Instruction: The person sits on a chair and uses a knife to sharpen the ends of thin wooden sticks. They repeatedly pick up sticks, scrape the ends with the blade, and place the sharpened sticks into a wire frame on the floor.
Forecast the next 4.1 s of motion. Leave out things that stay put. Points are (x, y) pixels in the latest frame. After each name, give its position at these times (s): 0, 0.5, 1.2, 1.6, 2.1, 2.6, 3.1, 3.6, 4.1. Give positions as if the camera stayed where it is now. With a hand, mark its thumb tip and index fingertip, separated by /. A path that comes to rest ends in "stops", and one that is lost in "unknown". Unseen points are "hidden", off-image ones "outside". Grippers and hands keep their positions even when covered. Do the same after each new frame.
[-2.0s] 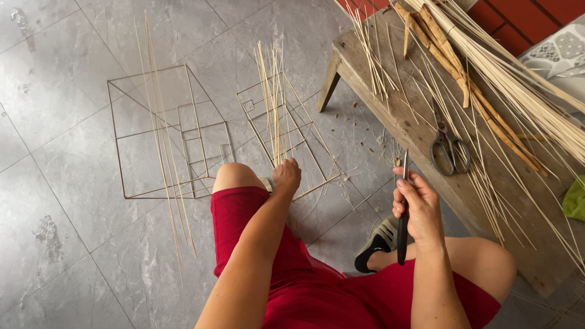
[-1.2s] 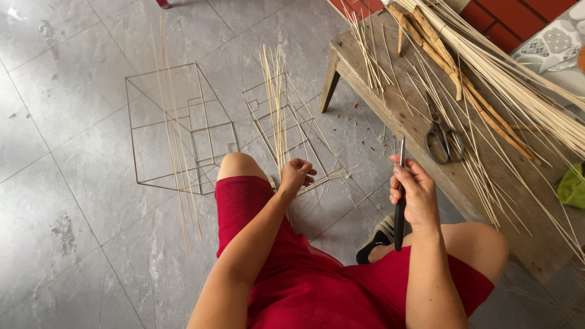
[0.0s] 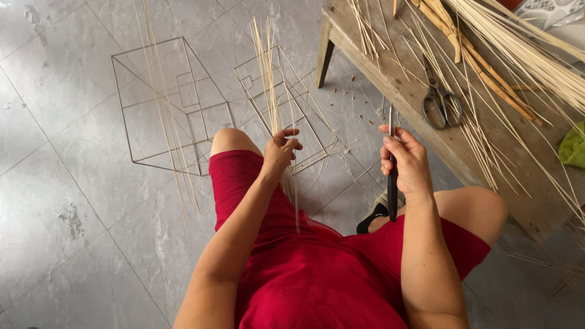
black-handled knife: (392, 164) (352, 176) (341, 164) (395, 152) (448, 173) (545, 226) (420, 171) (351, 162) (378, 158)
thin wooden stick: (294, 142) (317, 151) (326, 134) (378, 130) (424, 153) (562, 176) (401, 144) (324, 95) (355, 134)
left hand: (294, 141)/(297, 133) (316, 152)/(318, 147) (282, 138)/(280, 128) (279, 146)/(271, 130) (276, 145)/(277, 130) (277, 146)/(284, 134) (295, 131)/(291, 118) (330, 103)/(336, 98) (346, 149)/(353, 144)
right hand: (387, 138)/(382, 131) (335, 147)/(330, 142) (325, 141)/(322, 147) (385, 135)/(379, 144) (436, 157)/(433, 169) (574, 197)/(565, 215) (401, 153)/(393, 157) (334, 164)/(335, 151) (366, 148)/(393, 111)

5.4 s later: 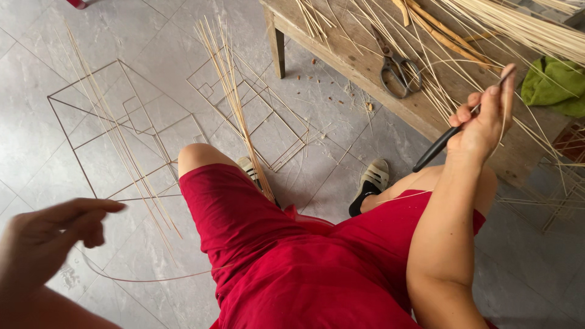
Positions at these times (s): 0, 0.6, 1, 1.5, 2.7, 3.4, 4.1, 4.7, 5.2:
black-handled knife: (462, 123) (350, 156) (320, 189) (335, 179) (395, 170) (361, 139) (355, 151) (365, 138) (361, 141)
thin wooden stick: (91, 215) (222, 124) (233, 118) (236, 121) (221, 100) (295, 118) (305, 138) (308, 141) (312, 139)
left hand: (103, 212)/(116, 204) (219, 130)/(229, 123) (230, 124)/(240, 120) (234, 125)/(243, 123) (221, 96)/(233, 97) (290, 125)/(298, 125) (294, 146)/(302, 148) (291, 159)/(298, 159) (306, 152)/(309, 150)
right hand: (495, 87)/(513, 66) (347, 115)/(346, 121) (290, 174)/(281, 174) (301, 161)/(290, 162) (364, 174)/(372, 176) (349, 126)/(338, 101) (340, 143)/(327, 116) (352, 125)/(346, 104) (346, 131)/(339, 110)

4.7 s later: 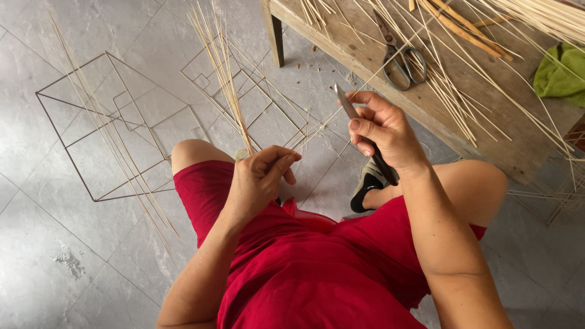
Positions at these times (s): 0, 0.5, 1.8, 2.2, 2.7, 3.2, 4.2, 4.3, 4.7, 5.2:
black-handled knife: (366, 135) (362, 138) (418, 117) (351, 150) (374, 132) (416, 112) (392, 145) (375, 141) (370, 127) (383, 123)
thin wooden stick: (306, 139) (311, 136) (291, 129) (311, 136) (316, 138) (312, 142) (123, 70) (245, 73) (347, 93) (339, 113)
left hand: (290, 158)/(297, 158) (304, 150)/(308, 148) (263, 162)/(272, 161) (302, 151)/(309, 147) (301, 157)/(306, 153) (281, 170)/(287, 167) (156, 74)/(144, 50) (225, 84)/(228, 72) (313, 111)/(322, 103) (309, 141)/(313, 137)
right hand: (351, 122)/(345, 100) (346, 127)/(338, 106) (411, 91)/(414, 51) (334, 145)/(321, 118) (359, 120)/(350, 100) (407, 87)/(402, 70) (383, 136)/(359, 112) (369, 137)/(345, 105) (361, 111)/(348, 89) (376, 107)/(365, 83)

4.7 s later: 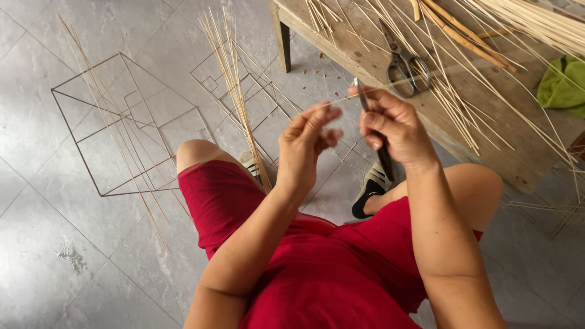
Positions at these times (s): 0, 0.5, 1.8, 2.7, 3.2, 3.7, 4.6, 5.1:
black-handled knife: (374, 131) (387, 127) (371, 135) (379, 127) (401, 113) (406, 122) (376, 127) (409, 109)
thin wooden stick: (352, 97) (343, 116) (328, 137) (322, 141) (301, 157) (295, 130) (311, 138) (289, 157)
left hand: (318, 114)/(327, 106) (313, 143)/(317, 139) (299, 169)/(303, 166) (288, 176)/(291, 176) (262, 189)/(266, 189) (254, 176)/(259, 180) (268, 183)/(273, 188) (247, 193)/(253, 196)
right hand: (365, 115)/(353, 92) (380, 111)/(370, 87) (358, 119)/(351, 110) (366, 108)/(358, 99) (396, 90)/(389, 82) (402, 103)/(394, 70) (364, 109)/(354, 88) (409, 78)/(404, 61)

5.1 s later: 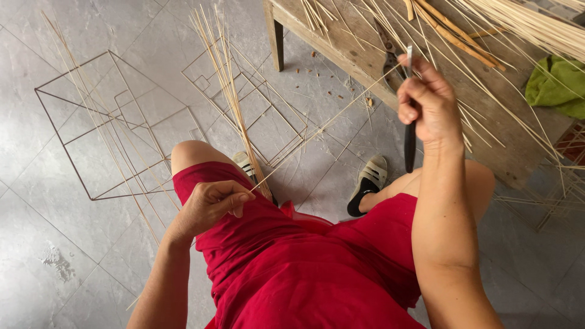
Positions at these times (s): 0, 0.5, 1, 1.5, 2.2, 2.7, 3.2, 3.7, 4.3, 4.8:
black-handled knife: (409, 110) (348, 153) (369, 134) (383, 126) (410, 115) (383, 135) (356, 137) (417, 113) (401, 116) (394, 112)
thin wooden stick: (288, 157) (312, 130) (313, 139) (308, 143) (288, 161) (268, 151) (303, 134) (208, 168) (116, 127) (119, 128)
left hand: (246, 193)/(252, 196) (277, 174)/(282, 181) (273, 181)/(277, 186) (264, 187)/(269, 186) (255, 193)/(259, 192) (259, 168)/(269, 170) (281, 169)/(290, 171) (207, 151)/(219, 152) (109, 121)/(110, 123) (114, 118)/(111, 119)
right hand: (410, 80)/(406, 62) (333, 147)/(319, 114) (355, 120)/(345, 100) (370, 108)/(363, 87) (407, 85)/(401, 70) (375, 111)/(364, 73) (354, 110)/(344, 72) (438, 63)/(442, 45) (406, 75)/(398, 71) (394, 77)/(386, 68)

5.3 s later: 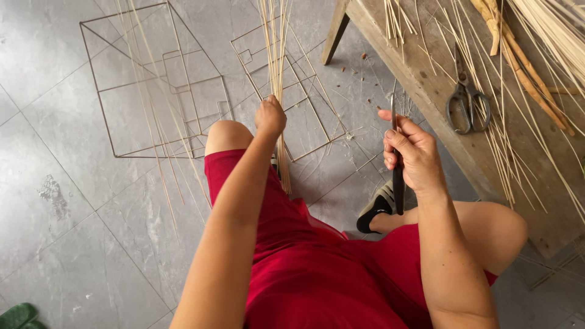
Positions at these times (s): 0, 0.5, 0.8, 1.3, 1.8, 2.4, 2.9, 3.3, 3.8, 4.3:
black-handled knife: (397, 155) (398, 148) (397, 150) (403, 159) (391, 191) (399, 188) (421, 180) (420, 178) (461, 171) (478, 166)
thin wooden stick: hidden hidden (287, 94) (297, 103) (343, 159) (352, 171) (360, 164) (364, 161) (340, 170) (308, 166)
left hand: (277, 105)/(274, 101) (282, 118)/(274, 120) (282, 113)/(278, 117) (297, 104)/(299, 103) (337, 167)/(336, 166) (338, 183)/(336, 181) (308, 197)/(310, 194) (314, 191)/(317, 188) (280, 200)/(283, 193) (245, 198)/(248, 191)
right hand: (389, 131)/(382, 114) (389, 129)/(382, 112) (388, 129)/(382, 113) (395, 132)/(385, 117) (375, 178)/(366, 143) (383, 174)/(374, 149) (407, 160)/(402, 138) (405, 159)/(401, 137) (457, 144)/(458, 122) (486, 131)/(484, 114)

